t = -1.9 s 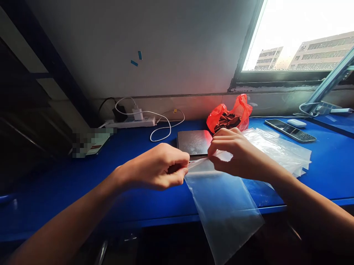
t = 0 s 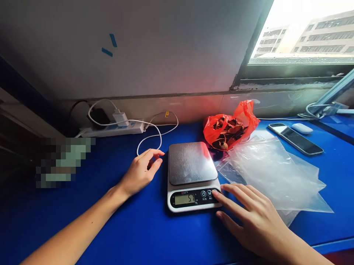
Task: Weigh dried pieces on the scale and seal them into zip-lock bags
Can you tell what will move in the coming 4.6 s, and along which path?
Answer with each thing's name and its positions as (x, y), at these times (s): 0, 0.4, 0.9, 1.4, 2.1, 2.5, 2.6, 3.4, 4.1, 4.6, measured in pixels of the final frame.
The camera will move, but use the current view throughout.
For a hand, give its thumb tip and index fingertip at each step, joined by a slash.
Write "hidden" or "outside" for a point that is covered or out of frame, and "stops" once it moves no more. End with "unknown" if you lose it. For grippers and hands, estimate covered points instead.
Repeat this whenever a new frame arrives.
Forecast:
long curved dried peel piece: hidden hidden hidden hidden (233, 127) (204, 160) (199, 162) (201, 170) (190, 170) (190, 164)
left hand: (162, 158)/(163, 156) (163, 160)/(166, 157) (159, 157)/(160, 149) (159, 157)/(159, 153) (160, 160)/(162, 159) (161, 160)/(162, 158) (161, 160)/(162, 158) stops
right hand: (220, 208)/(213, 193) (228, 170)/(220, 168) (222, 138)/(222, 140) (230, 137)/(227, 138) (237, 129)/(234, 125) (216, 160)/(211, 158) (210, 161)/(205, 160) (206, 164)/(200, 159) (199, 172)/(187, 173) (201, 168)/(194, 168)

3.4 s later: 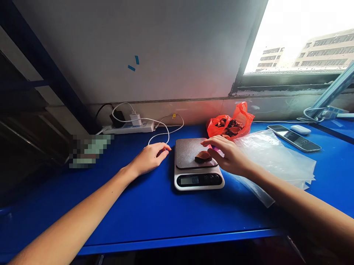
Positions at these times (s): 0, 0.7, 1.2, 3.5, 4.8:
long curved dried peel piece: (203, 157) (193, 156) (193, 152) stops
right hand: (208, 151)/(202, 148) (201, 158)/(191, 159) (203, 154)/(197, 154) (235, 126)/(230, 127) (233, 106)/(233, 105)

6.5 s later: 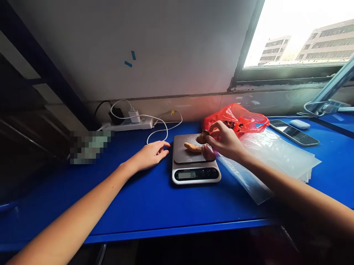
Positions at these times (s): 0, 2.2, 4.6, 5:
red plastic bag of dried peel: (233, 121) hidden (228, 131) (228, 131)

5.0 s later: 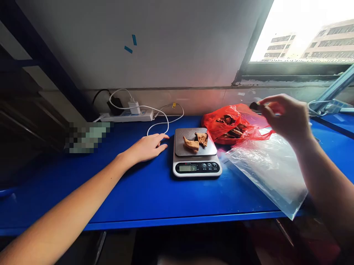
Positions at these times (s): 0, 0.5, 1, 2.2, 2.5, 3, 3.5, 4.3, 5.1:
clear zip-lock bag: (267, 173) (267, 173) (267, 173) (267, 173) (267, 173) (247, 204) (206, 226) (166, 227) (154, 138)
small dark dried peel piece: (256, 107) (211, 132) (203, 121) (186, 135) stops
left hand: (166, 145)/(168, 138) (166, 145)/(169, 138) (165, 146)/(168, 139) (166, 147)/(169, 139) (167, 148)/(170, 140) (164, 137)/(172, 136) (191, 178)/(193, 181) (171, 172)/(161, 181) (169, 150)/(163, 103)
right hand: (259, 108)/(259, 106) (219, 131)/(213, 129) (211, 122)/(202, 118) (237, 150)/(233, 151) (238, 160)/(233, 157) (222, 158)/(219, 156) (198, 175)/(202, 175) (197, 190)/(195, 189) (190, 131)/(185, 127)

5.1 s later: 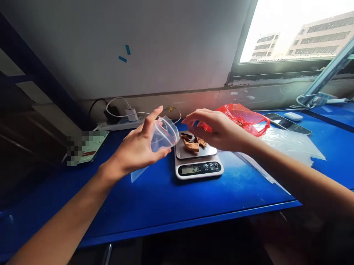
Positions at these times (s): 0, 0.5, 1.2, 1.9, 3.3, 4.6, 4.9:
clear zip-lock bag: (158, 144) (160, 151) (155, 153) (155, 156) (162, 177) (184, 148) (175, 169)
long curved dried peel piece: (191, 147) (191, 147) (191, 147) (174, 139) (156, 183) (182, 169) (177, 190)
broad dried peel piece: (201, 142) (203, 143) hidden hidden (161, 199) (187, 170) (184, 191)
small dark dried peel piece: (186, 136) (186, 136) (186, 136) hidden (166, 178) (170, 160) (162, 183)
left hand: (171, 154)/(162, 109) (168, 159)/(164, 122) (168, 159)/(161, 121) (171, 160)/(165, 124) (162, 139)/(166, 141) (164, 150)/(160, 154) (156, 137)/(155, 142)
right hand: (190, 133)/(185, 130) (201, 138)/(198, 135) (184, 134)/(185, 128) (173, 135)/(172, 134) (182, 144)/(186, 150) (207, 122)/(203, 122) (195, 134)/(190, 133)

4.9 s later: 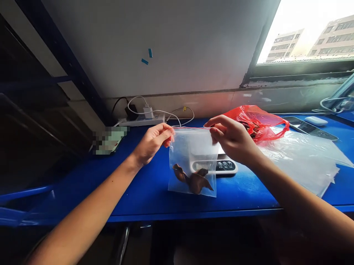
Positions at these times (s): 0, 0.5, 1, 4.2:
clear zip-lock bag: (193, 160) (198, 172) (203, 192) (147, 155)
long curved dried peel piece: (194, 180) (199, 194) (205, 207) (142, 161)
broad dried peel piece: (200, 183) (206, 196) (210, 212) (150, 163)
small dark dried peel piece: (179, 173) (184, 184) (189, 192) hidden
left hand: (175, 131)/(174, 136) (181, 139)/(179, 145) (194, 152)/(191, 154) (142, 137)/(145, 138)
right hand: (212, 130)/(208, 129) (203, 138)/(201, 131) (198, 150)/(196, 152) (236, 109)/(237, 117)

